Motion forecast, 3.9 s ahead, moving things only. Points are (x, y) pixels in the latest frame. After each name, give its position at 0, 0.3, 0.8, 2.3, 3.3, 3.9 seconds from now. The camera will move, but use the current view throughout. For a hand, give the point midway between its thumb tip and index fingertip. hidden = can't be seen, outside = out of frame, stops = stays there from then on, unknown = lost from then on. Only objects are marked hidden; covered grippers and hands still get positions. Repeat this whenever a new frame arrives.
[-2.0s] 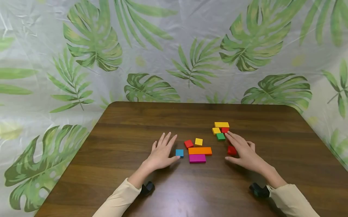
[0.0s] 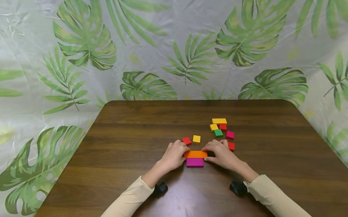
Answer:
long orange block: (196, 154) (195, 156) (195, 158) (195, 163) stops
long purple block: (195, 162) (195, 164) (194, 166) (195, 171) stops
left hand: (190, 153) (189, 154) (190, 156) (189, 161) (182, 152) (186, 152)
right hand: (204, 155) (204, 157) (205, 159) (205, 164) stops

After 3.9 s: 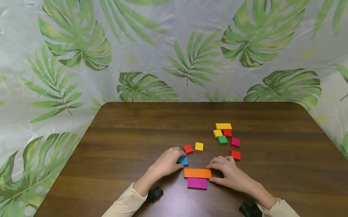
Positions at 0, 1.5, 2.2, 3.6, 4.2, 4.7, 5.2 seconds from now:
red square block: (235, 155) (235, 155) (236, 155) (208, 160) (208, 161) stops
left hand: (188, 160) (186, 164) (185, 162) (181, 160) (180, 158) (180, 156) (184, 151)
right hand: (209, 175) (237, 152) (236, 155) (209, 161) stops

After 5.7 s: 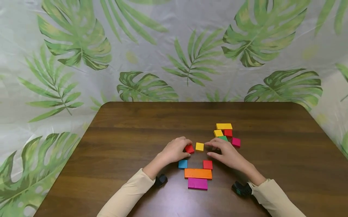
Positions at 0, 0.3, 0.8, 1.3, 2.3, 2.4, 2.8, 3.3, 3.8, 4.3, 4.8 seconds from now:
red square block: (189, 149) (189, 151) (187, 153) (185, 154) (183, 156) stops
yellow square block: (200, 146) (200, 146) (202, 152) (204, 154) (206, 157) stops
left hand: (194, 149) (193, 151) (192, 152) (188, 154) (187, 155) (186, 155) (187, 155) (187, 154) (188, 155) (189, 152) (185, 149)
right hand: (207, 149) (200, 147) (203, 150) (205, 152) (207, 154) (207, 155) (206, 155) (207, 155) (207, 155) (229, 128) (228, 127)

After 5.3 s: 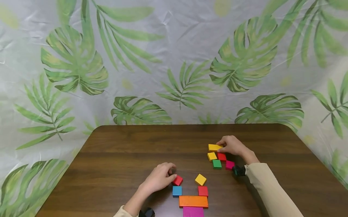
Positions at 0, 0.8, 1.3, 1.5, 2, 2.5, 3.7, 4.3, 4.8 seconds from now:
long yellow block: (216, 148) (192, 168) (191, 171) (191, 171) (189, 170) stops
right hand: (219, 147) (194, 168) (193, 170) (192, 170) (192, 169) (191, 169) (191, 171) (191, 172) (193, 169)

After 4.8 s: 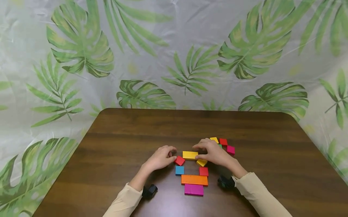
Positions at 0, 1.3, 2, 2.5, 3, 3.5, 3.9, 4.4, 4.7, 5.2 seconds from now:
long purple block: (194, 190) (195, 191) (222, 190) (231, 173) stops
pink square block: (231, 149) (231, 149) (231, 149) (231, 149) (231, 149) (230, 149) (232, 153) (231, 171) (218, 194) (210, 196)
left hand: (179, 154) (190, 196) (189, 188) (181, 178) (180, 171) (179, 169) (179, 169) (181, 162) (179, 163) (178, 166)
right hand: (196, 154) (202, 194) (227, 191) (235, 174) (235, 151) (233, 150) (234, 154) (232, 172) (220, 194) (212, 197)

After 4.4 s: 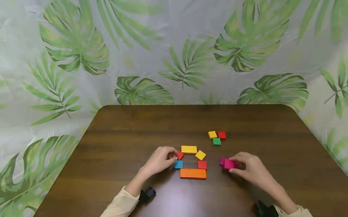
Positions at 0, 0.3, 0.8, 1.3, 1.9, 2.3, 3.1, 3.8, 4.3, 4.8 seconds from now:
pink square block: (229, 165) (216, 188) (208, 189) (206, 186) (205, 184) (205, 185) (205, 185) (205, 185) (205, 185) hidden
red square block: (222, 135) (222, 135) (222, 135) (222, 135) (222, 135) (222, 135) (222, 135) (224, 138) (205, 163) (188, 186)
left hand: (179, 157) (177, 158) (176, 161) (179, 168) (182, 171) (182, 171) (182, 171) (182, 170) stops
right hand: (230, 165) (218, 188) (210, 191) (209, 189) (209, 188) (223, 153) (224, 135) (226, 139) (208, 164) (191, 185)

